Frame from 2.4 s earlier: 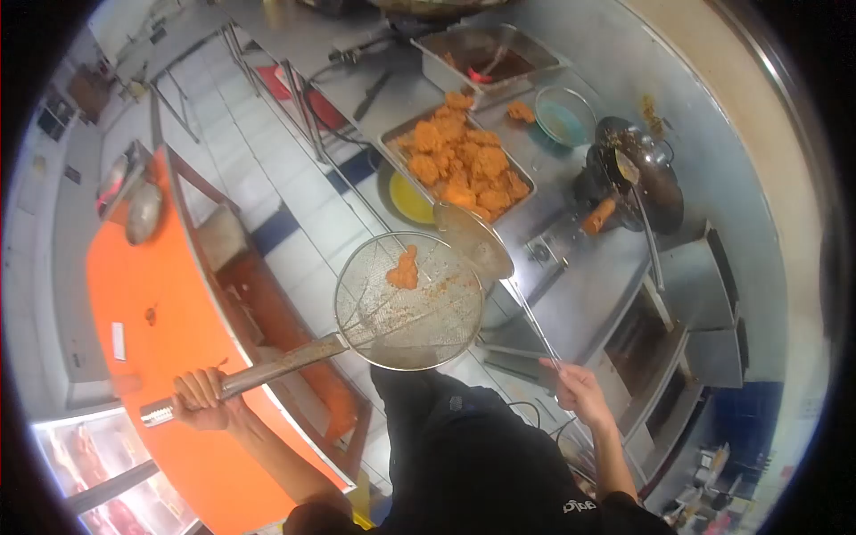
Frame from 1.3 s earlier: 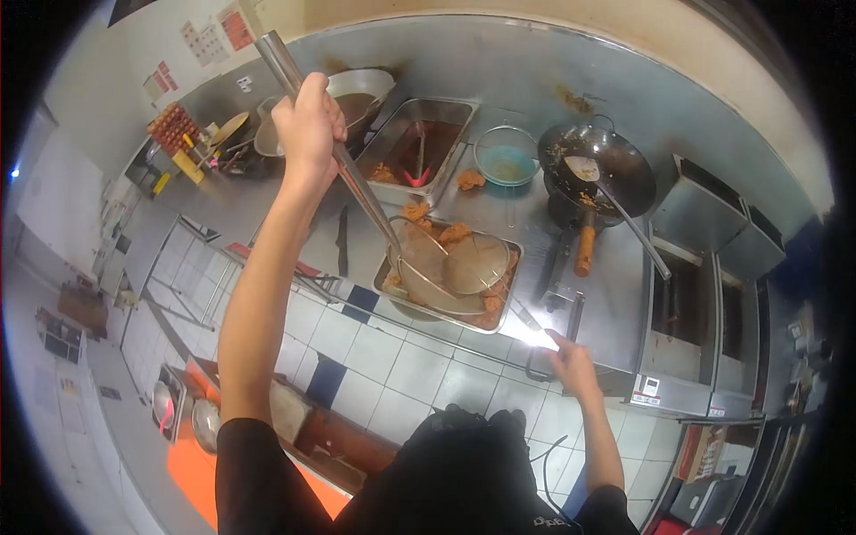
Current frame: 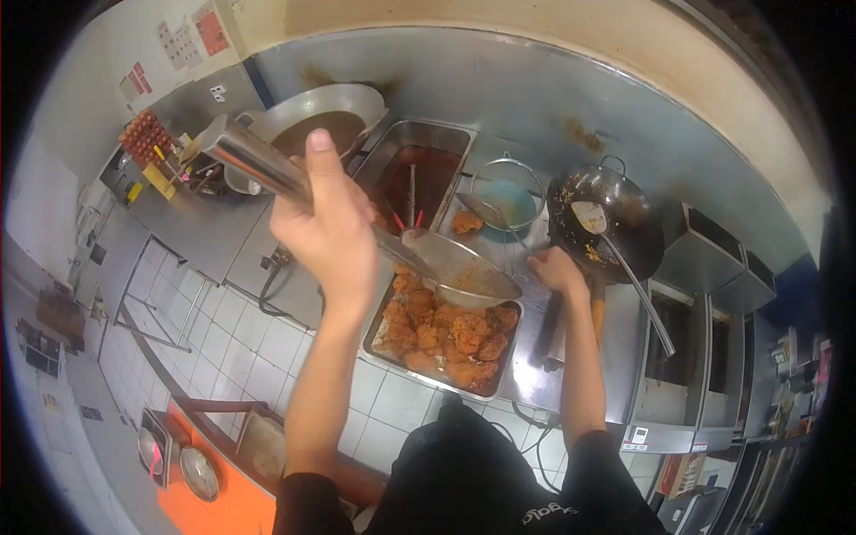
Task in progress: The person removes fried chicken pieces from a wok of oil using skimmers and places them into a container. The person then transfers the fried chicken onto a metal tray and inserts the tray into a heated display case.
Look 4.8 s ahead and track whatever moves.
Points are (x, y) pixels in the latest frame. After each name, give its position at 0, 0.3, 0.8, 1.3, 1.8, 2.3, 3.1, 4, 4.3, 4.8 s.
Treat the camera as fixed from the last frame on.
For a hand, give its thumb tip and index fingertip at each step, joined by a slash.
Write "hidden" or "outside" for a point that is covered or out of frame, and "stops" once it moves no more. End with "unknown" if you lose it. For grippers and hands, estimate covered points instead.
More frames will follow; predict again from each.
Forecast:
large mesh skimmer with thick steel handle: (448, 267) (487, 225) (484, 226) (476, 234) (456, 262) (384, 319) (330, 356) (264, 311) (238, 339) (233, 337)
small mesh skimmer with wire handle: (487, 214) (490, 205) (496, 198) (494, 208) (506, 212) (453, 254) (452, 314) (376, 276) (376, 271) (384, 279)
fried chicken piece: (465, 222) (465, 222) (467, 226) (476, 237) (483, 254) (431, 291) hidden hidden hidden hidden
left hand: (315, 138)/(341, 186) (407, 141)/(424, 175) (413, 156)/(426, 181) (380, 183)/(395, 214) (324, 283)/(334, 299) (182, 253)/(196, 282) (195, 135)/(192, 174) (109, 220)/(117, 243) (89, 271)/(101, 291) (119, 259)/(125, 278)
right hand: (530, 259)/(535, 265) (525, 234)/(535, 232) (531, 221)/(533, 217) (542, 211)/(558, 214) (601, 219)/(608, 228) (570, 312)/(569, 287) (543, 374)/(547, 356) (468, 332)/(464, 314) (449, 318)/(451, 313) (476, 320)/(480, 315)

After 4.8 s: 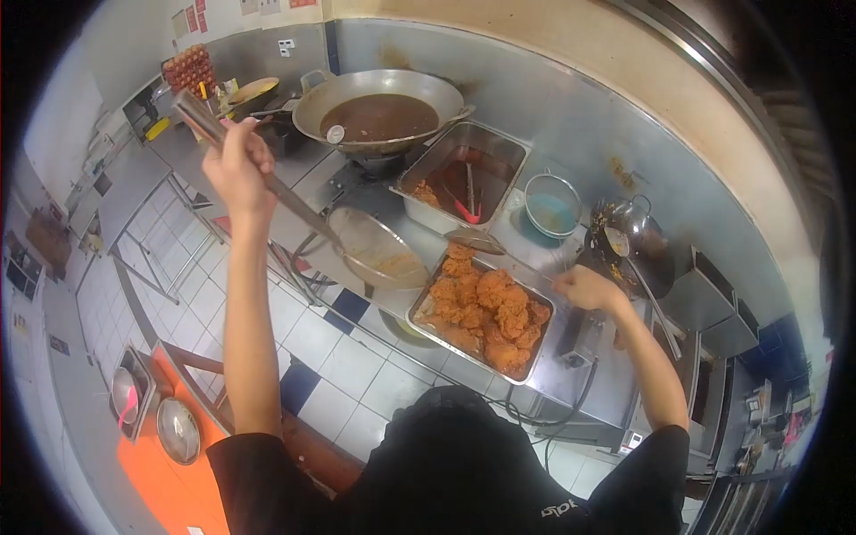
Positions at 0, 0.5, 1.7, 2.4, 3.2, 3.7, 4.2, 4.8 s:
large mesh skimmer with thick steel handle: (366, 246) (388, 220) (401, 237) (433, 191) (458, 171) (468, 163) stops
small mesh skimmer with wire handle: (479, 243) (494, 255) (506, 266) (565, 243) (529, 201) (507, 178) (481, 154) (484, 152)
left hand: (246, 118)/(242, 143) (298, 144)/(302, 166) (360, 145)/(361, 164) (272, 107)/(285, 132) unknown
right hand: (558, 289)/(556, 289) (573, 309)/(570, 301) (599, 315)/(596, 300) (616, 333)/(612, 324) unknown

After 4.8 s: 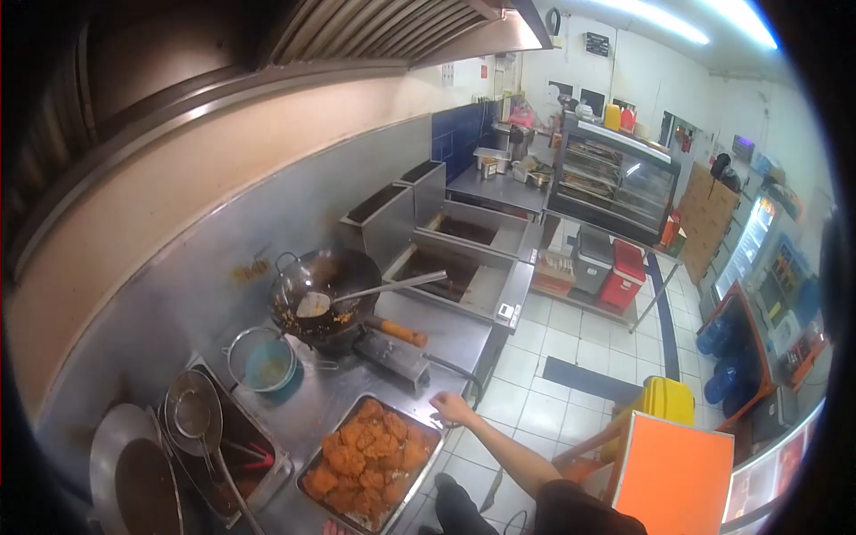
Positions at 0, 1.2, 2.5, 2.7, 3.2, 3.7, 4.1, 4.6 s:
metal tray of fried chicken: (370, 464) (420, 469) (593, 256) (594, 227) (591, 185) (589, 178) (589, 174) (590, 170)
left hand: (329, 526)/(331, 518) (348, 492)/(358, 492) (559, 229)/(562, 231) (565, 199)/(567, 202) (568, 165)/(569, 166) (565, 161)/(566, 162) (563, 159)/(563, 162) (569, 165)/(567, 165)
right hand: (429, 401)/(432, 403) (498, 437)/(493, 443) (639, 265)/(638, 267) (635, 238)/(634, 240) (624, 191)/(623, 192) (620, 183)/(619, 183) stops

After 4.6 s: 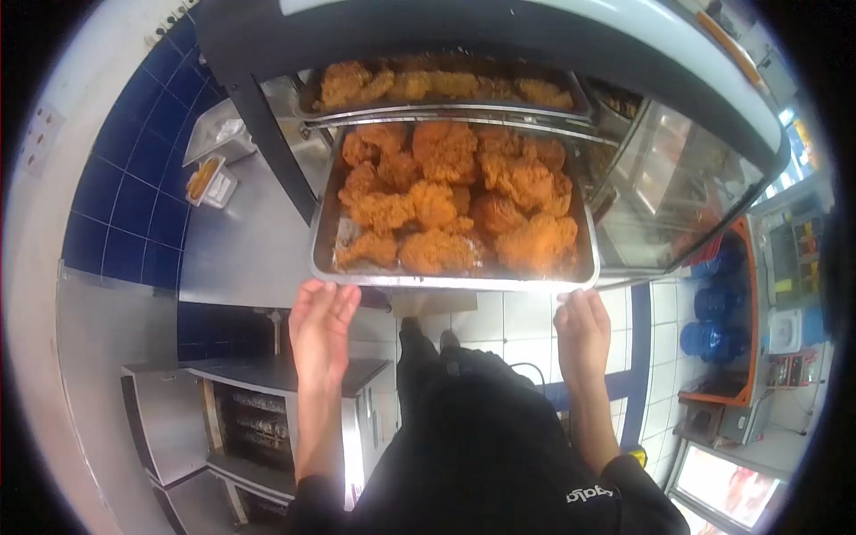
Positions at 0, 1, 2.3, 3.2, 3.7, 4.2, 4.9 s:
metal tray of fried chicken: (455, 203) (448, 189) (405, 202) (425, 159) (458, 146) (458, 146) hidden
sliding glass door of display case: (669, 187) (669, 187) (669, 187) (669, 187) (669, 187) (642, 190) hidden
left hand: (329, 289)/(324, 285) (339, 261)/(334, 258) (336, 260)/(331, 259) (371, 197)/(359, 194) (395, 300)/(397, 286) (358, 376)/(358, 367) outside
right hand: (582, 289)/(578, 294) (558, 181)/(567, 180) (477, 105)/(478, 85) (469, 123)/(472, 108) (549, 284)/(558, 272) (529, 252)/(566, 214) outside

